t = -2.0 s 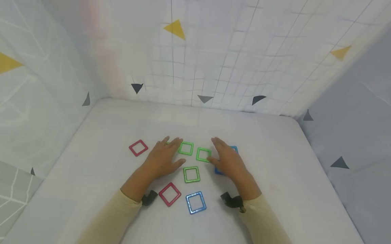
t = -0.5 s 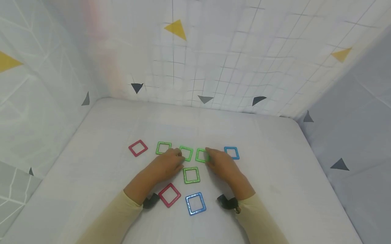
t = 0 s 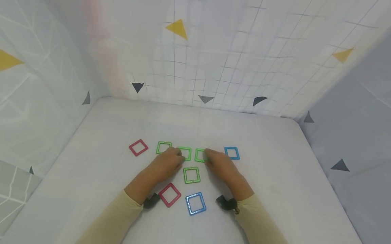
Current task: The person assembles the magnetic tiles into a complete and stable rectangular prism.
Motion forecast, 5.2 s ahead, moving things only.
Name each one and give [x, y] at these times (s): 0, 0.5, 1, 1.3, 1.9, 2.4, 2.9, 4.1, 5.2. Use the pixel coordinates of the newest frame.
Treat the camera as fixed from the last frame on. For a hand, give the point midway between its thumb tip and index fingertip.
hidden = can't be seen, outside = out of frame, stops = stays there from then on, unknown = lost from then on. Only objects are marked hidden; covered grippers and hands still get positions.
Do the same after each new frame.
green square magnetic tile: [164, 148] [164, 148] [164, 148] [164, 148] [164, 148] [165, 148] [166, 149] [172, 147] [175, 148]
left hand: [187, 165] [187, 165] [188, 166] [188, 166] [175, 150] [174, 150] [173, 151] [178, 145] [182, 145]

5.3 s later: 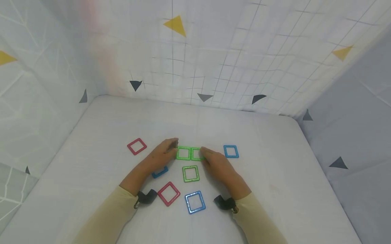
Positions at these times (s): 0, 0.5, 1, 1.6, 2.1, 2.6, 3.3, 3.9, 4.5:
green square magnetic tile: [191, 174] [191, 174] [191, 173] [192, 170] [189, 162] [184, 158] stops
right hand: [205, 156] [203, 155] [195, 167] [197, 164] [195, 160] [191, 156] [193, 156] [217, 158] [224, 160]

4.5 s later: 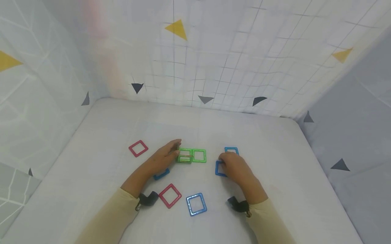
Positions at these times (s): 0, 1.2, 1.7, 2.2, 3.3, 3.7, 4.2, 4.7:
green square magnetic tile: [199, 156] [199, 156] [199, 156] [199, 156] [199, 156] [199, 156] [199, 162] [198, 165]
blue square magnetic tile: [222, 169] [205, 162] [201, 160] [199, 160] [200, 160] [200, 160] [197, 167] [195, 170]
blue square magnetic tile: [232, 153] [232, 153] [232, 153] [232, 153] [232, 153] [232, 153] [230, 157] [223, 156]
right hand: [225, 162] [210, 158] [205, 158] [204, 158] [233, 147] [239, 148] [239, 152] [232, 152]

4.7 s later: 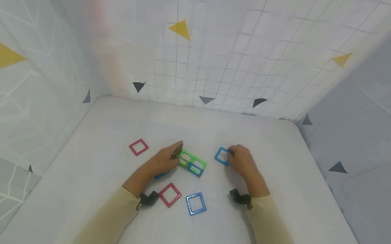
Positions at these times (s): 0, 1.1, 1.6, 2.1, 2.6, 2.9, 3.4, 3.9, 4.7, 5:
blue square magnetic tile: [223, 157] [202, 156] [195, 153] [190, 151] stops
right hand: [232, 153] [208, 155] [201, 154] [196, 152] [197, 152] [204, 157] [205, 178] [200, 192] [197, 199] [204, 196]

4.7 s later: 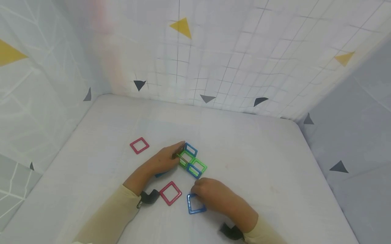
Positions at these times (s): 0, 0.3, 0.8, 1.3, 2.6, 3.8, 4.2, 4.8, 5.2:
green square magnetic tile: [186, 158] [187, 158] [186, 158] hidden [187, 158] [187, 158] [187, 158] [193, 158] [198, 157]
green square magnetic tile: [179, 151] [179, 151] [179, 151] hidden [179, 151] [180, 151] [180, 151] [190, 147] [198, 147]
green square magnetic tile: [182, 163] [183, 163] [183, 163] hidden [183, 163] [183, 162] [182, 161] [184, 157] [191, 154]
blue square magnetic tile: [191, 150] [191, 150] [191, 150] hidden [191, 150] [192, 150] [192, 151] [199, 151] [207, 153]
blue square magnetic tile: [196, 203] [201, 199] [213, 184] [217, 168] [204, 159] [204, 159] [204, 160] [205, 165] [208, 168]
right hand: [197, 198] [205, 195] [220, 179] [224, 166] [208, 158] [196, 145] [189, 148] [198, 148] [206, 149]

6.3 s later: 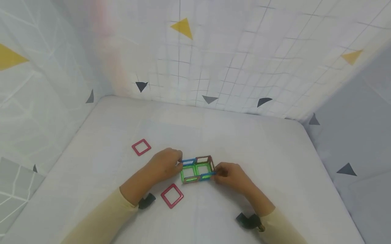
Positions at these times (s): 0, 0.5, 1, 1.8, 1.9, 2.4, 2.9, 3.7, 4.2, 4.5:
blue square magnetic tile: hidden hidden [163, 167] [166, 168] [167, 167] [171, 164] [177, 168] stops
left hand: [185, 166] [186, 162] [172, 167] [171, 170] [172, 169] [177, 167] [183, 169] [185, 169] [177, 168] [174, 179]
right hand: [216, 176] [214, 183] stops

